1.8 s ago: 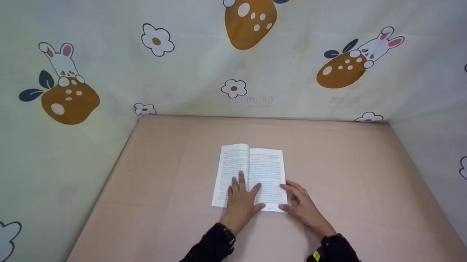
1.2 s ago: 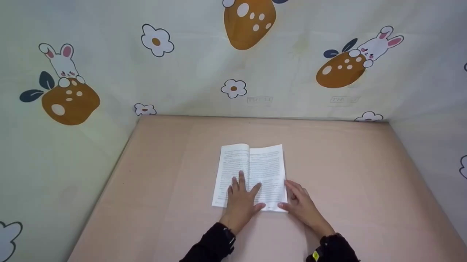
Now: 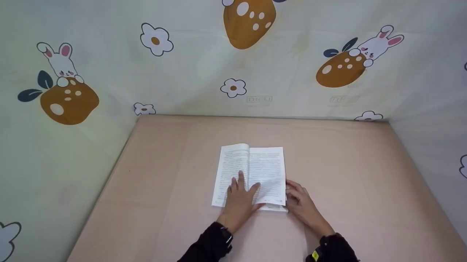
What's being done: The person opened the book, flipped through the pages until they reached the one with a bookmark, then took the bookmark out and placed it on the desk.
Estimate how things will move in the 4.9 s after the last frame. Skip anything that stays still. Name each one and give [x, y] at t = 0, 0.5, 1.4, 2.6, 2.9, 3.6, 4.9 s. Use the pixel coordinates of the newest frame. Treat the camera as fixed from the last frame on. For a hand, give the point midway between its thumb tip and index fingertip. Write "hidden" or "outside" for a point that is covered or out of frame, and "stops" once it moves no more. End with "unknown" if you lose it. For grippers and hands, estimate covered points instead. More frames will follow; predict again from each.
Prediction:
left hand: [258, 196] [249, 190] [237, 192] [240, 188] [239, 188] [245, 187] [245, 187]
right hand: [278, 200] [275, 199] [275, 198] [276, 199] [275, 198] [266, 200] [260, 197]

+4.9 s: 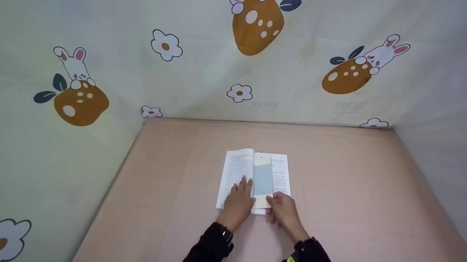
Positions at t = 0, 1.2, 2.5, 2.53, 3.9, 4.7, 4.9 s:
blue and cream bookmark: [263, 181] [305, 189] [317, 192] stops
left hand: [250, 192] [250, 191] [250, 191] [250, 191] [250, 192] [241, 183] [240, 175]
right hand: [265, 202] [308, 210] [327, 215] [326, 215] [267, 205] stops

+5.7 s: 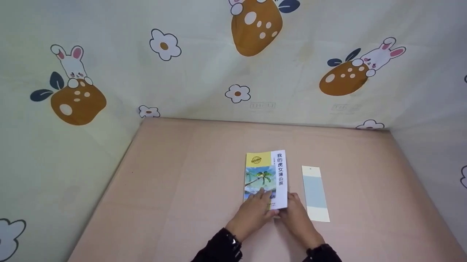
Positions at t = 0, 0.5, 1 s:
right hand: [273, 201] [285, 198] [282, 204]

